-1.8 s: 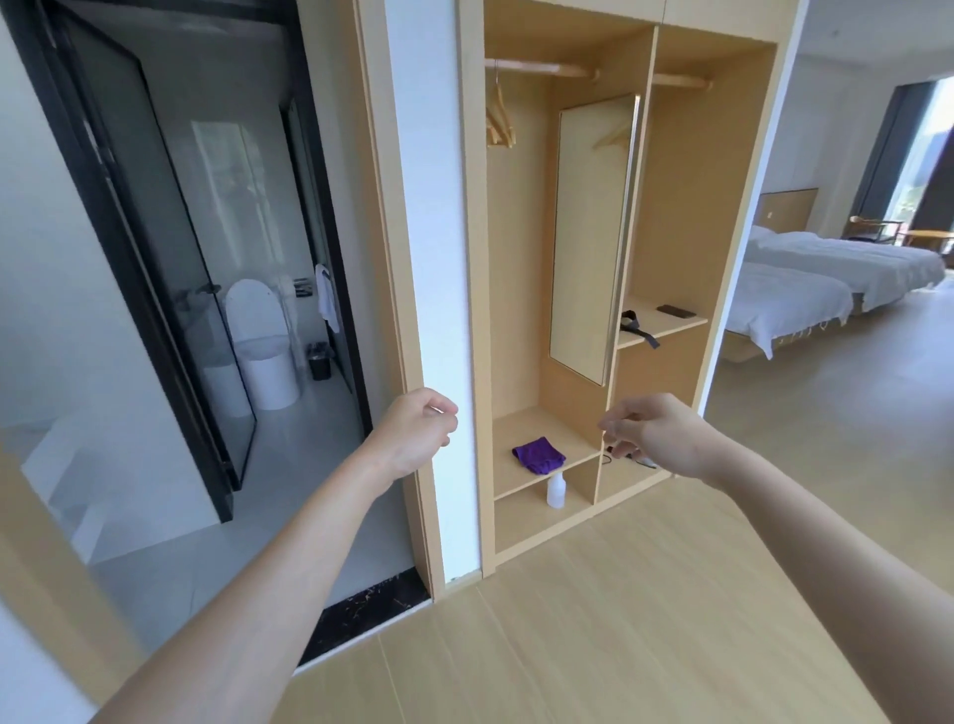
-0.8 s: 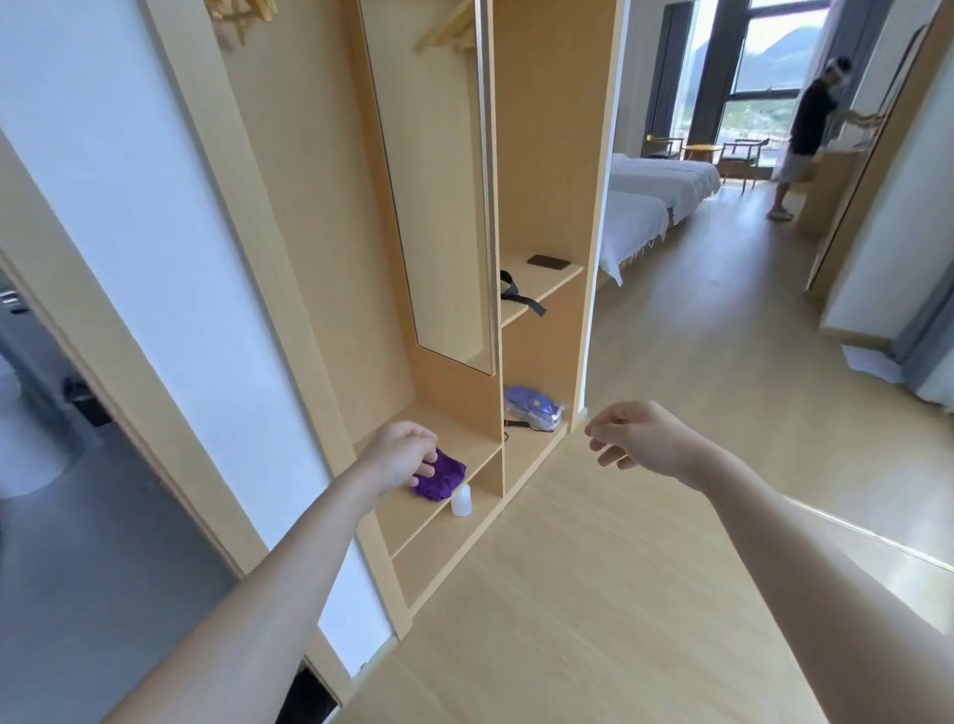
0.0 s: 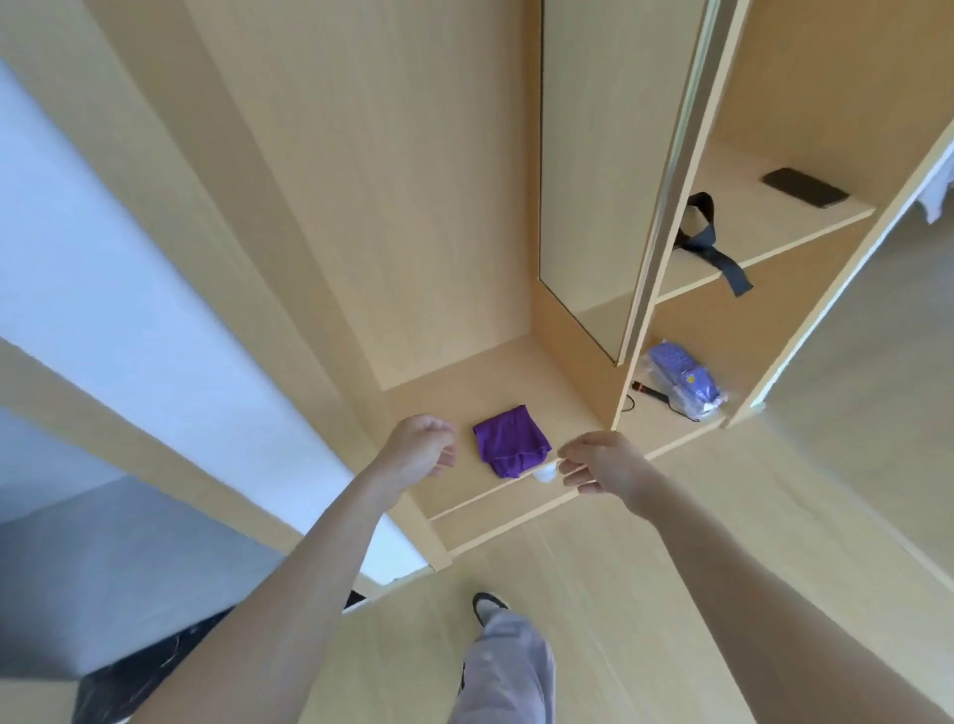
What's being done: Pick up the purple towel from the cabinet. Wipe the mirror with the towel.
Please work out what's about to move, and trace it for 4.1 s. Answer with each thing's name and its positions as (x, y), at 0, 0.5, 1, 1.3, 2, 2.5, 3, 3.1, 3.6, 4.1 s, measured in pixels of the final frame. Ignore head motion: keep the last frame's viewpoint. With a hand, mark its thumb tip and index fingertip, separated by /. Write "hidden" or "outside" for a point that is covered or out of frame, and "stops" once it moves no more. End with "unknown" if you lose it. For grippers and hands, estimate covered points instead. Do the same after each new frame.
purple towel: (511, 440) (511, 440) (511, 440) (511, 440) (509, 428) (509, 407) (463, 392) (460, 382) (560, 311) (613, 257)
left hand: (448, 438)/(457, 435) (462, 482)/(468, 488) (491, 490)/(499, 494) (515, 488)/(520, 489) (512, 457)/(508, 456) (482, 395)/(471, 399) (423, 343)/(406, 365) (433, 303)/(415, 335) (535, 216)/(526, 227) (628, 294)/(624, 270)
right hand: (572, 457)/(564, 463) (562, 445)/(556, 448) (583, 488)/(586, 501) (552, 458)/(553, 462) (510, 431)/(528, 428) (505, 373)/(524, 394) (535, 391)/(529, 382) (532, 389)/(524, 374) (558, 309)/(553, 332) (637, 216)/(612, 254)

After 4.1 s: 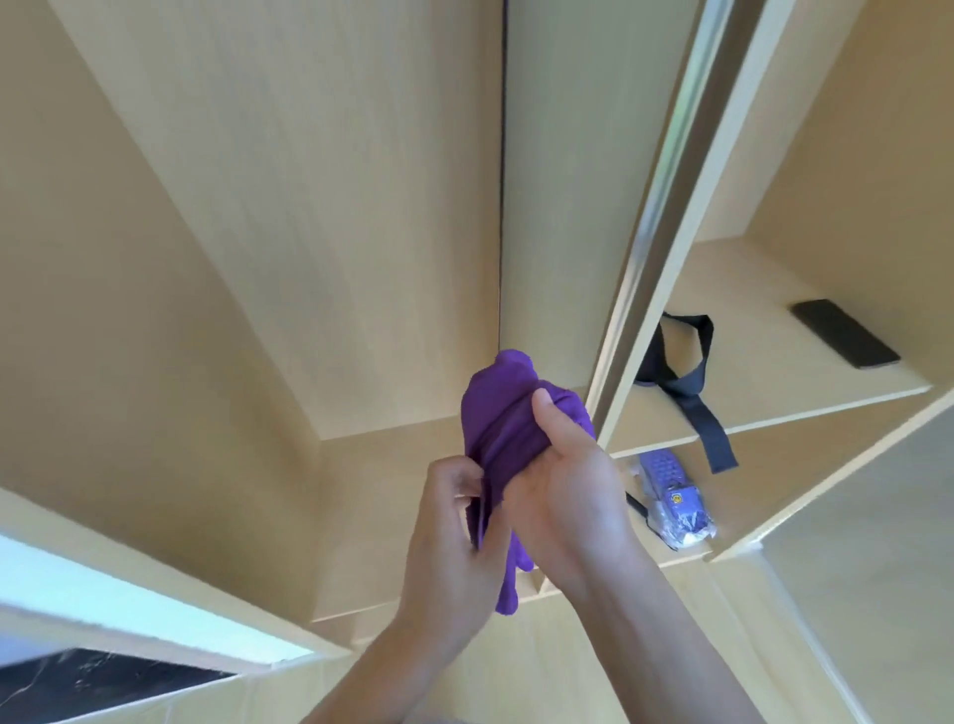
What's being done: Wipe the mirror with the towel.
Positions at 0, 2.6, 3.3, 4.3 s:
purple towel: (508, 433) (703, 604) outside (842, 519)
tall framed mirror: (589, 187) (762, 211) (922, 247) (784, 213)
left hand: (502, 507)/(493, 480) (576, 140)/(577, 128) (550, 212)/(550, 194) (479, 380)/(478, 399)
right hand: (535, 399)/(511, 425) (794, 500)/(836, 499) outside outside

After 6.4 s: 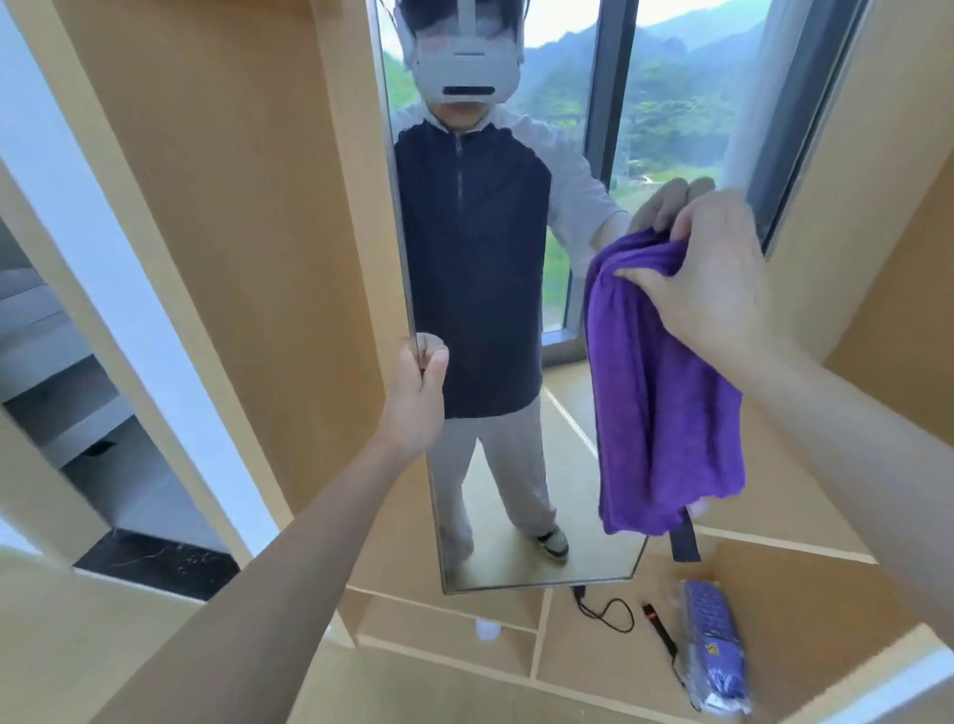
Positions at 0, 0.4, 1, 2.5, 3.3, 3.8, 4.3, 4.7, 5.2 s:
purple towel: (659, 388) (623, 403) (640, 350) (673, 173) (618, 360) (756, 82) (651, 109) (763, 23) outside
tall framed mirror: (552, 254) (578, 224) (584, 212) (583, 201) (593, 164) (582, 180) (586, 110) (602, 48) outside
left hand: (434, 351)/(440, 364) (450, 319)/(453, 324) (450, 316)/(446, 323) (441, 202)/(460, 203) (411, 51)/(433, 94) (413, 54)/(439, 101) (415, 52)/(443, 92) (424, 65)/(406, 39) outside
right hand: (613, 258)/(671, 225) (646, 266)/(704, 250) (625, 200)/(667, 156) outside (619, 284)/(605, 213) outside outside outside outside

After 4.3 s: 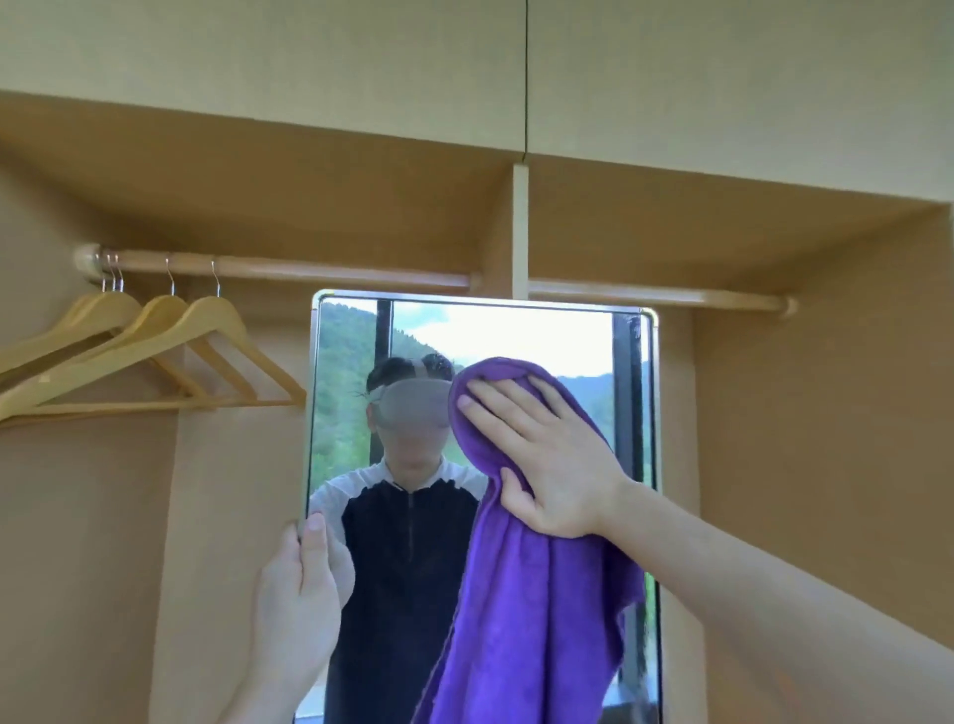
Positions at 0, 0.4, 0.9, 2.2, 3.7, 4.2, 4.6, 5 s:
purple towel: (540, 575) (601, 510) (598, 456) (620, 479) (628, 499) (644, 564) (625, 506) (640, 551)
tall framed mirror: (477, 560) (483, 510) (479, 462) (477, 476) (477, 503) (481, 516) (483, 494) (483, 509)
left hand: (309, 514)/(334, 545) (316, 523)/(300, 499) (527, 276)/(494, 296) (531, 286)/(491, 310) (528, 286)/(485, 307) stops
right hand: (504, 471)/(467, 397) (580, 409)/(579, 334) (555, 350)/(558, 313) (595, 360)/(617, 283) (600, 387)/(615, 305) (587, 490)/(565, 404) (575, 412)/(580, 326) (579, 490)/(540, 406)

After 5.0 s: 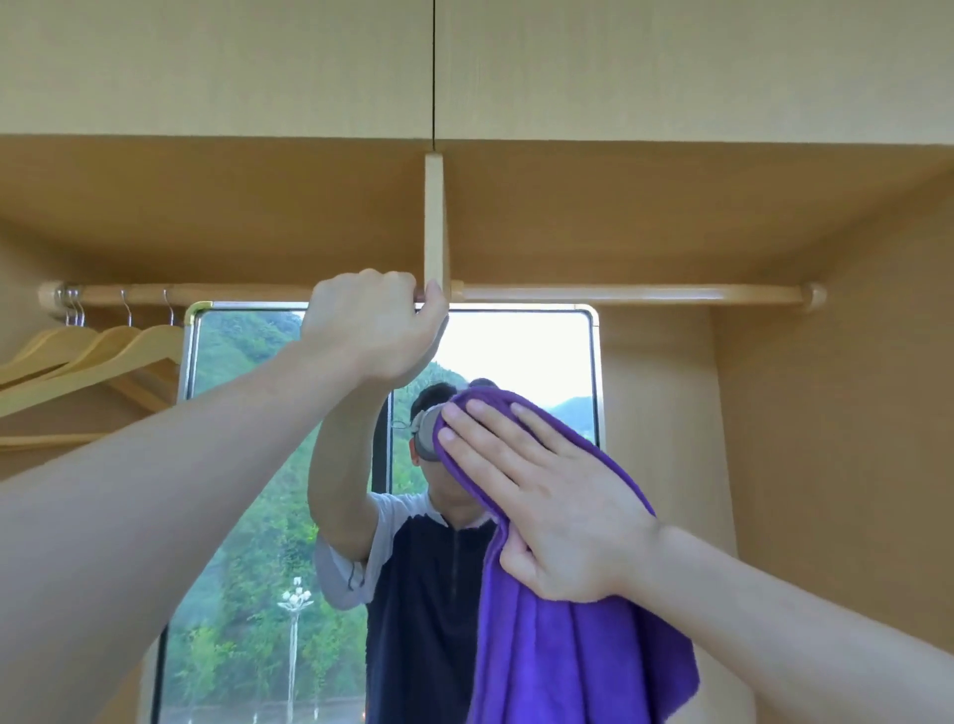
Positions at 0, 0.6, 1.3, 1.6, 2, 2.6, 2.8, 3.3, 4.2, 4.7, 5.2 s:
purple towel: (574, 612) (541, 599) (451, 568) (470, 646) (511, 599) (479, 554) (465, 559) (480, 589) (483, 538) (354, 591) (439, 572)
tall framed mirror: (388, 552) (397, 566) (406, 549) (403, 570) (401, 555) (403, 548) (405, 553) (403, 548) (404, 540) (411, 548) (380, 548)
left hand: (432, 282)/(406, 319) (416, 272)/(376, 327) (393, 300)/(322, 339) (393, 297)/(324, 341) (393, 297)/(323, 340) (393, 298)/(329, 337) (393, 294)/(335, 329) (384, 282)/(347, 322) (320, 295)/(278, 327) (299, 304)/(269, 335) (256, 307)/(259, 337)
right hand: (506, 529)/(455, 427) (487, 488)/(463, 385) (394, 444)/(383, 343) (418, 551)/(389, 453) (453, 474)/(442, 386) (419, 431)/(414, 324) (406, 439)/(396, 332) (425, 486)/(399, 380) (412, 440)/(387, 337) (305, 497)/(279, 389) (395, 458)/(348, 356)

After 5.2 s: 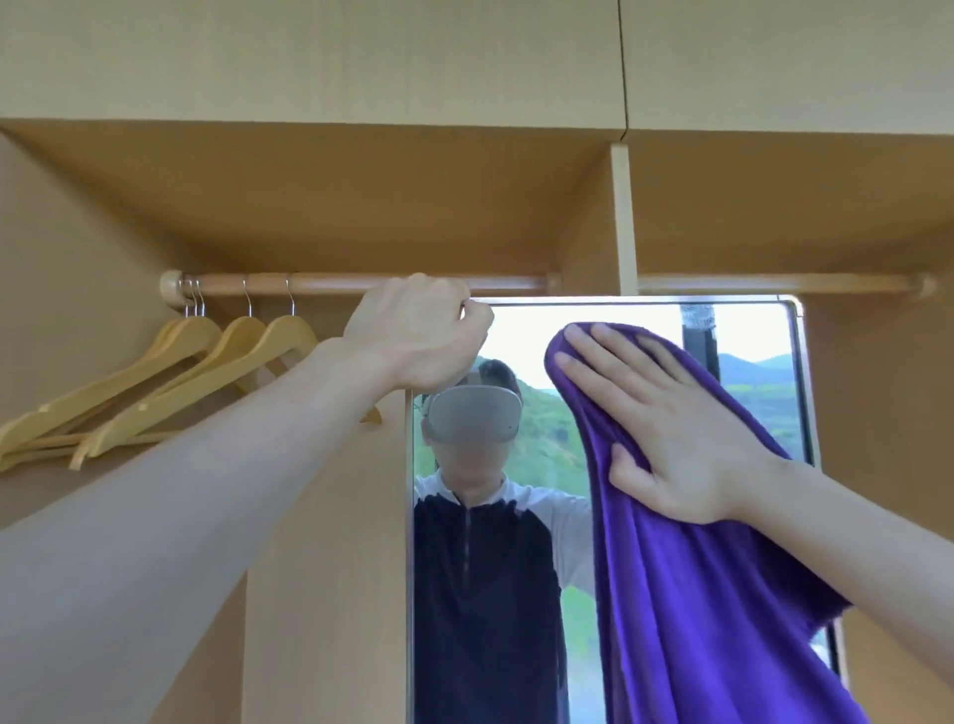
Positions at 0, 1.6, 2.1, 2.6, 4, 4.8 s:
purple towel: (701, 560) (605, 515) (562, 565) (533, 531) (553, 552) (523, 645)
tall framed mirror: (619, 537) hidden hidden (624, 543) (628, 523) (635, 566)
right hand: (612, 449)/(562, 349) (529, 411)/(462, 331) (501, 463)/(431, 400) (476, 401)/(434, 326) (483, 448)/(457, 345) (451, 539)/(426, 423)

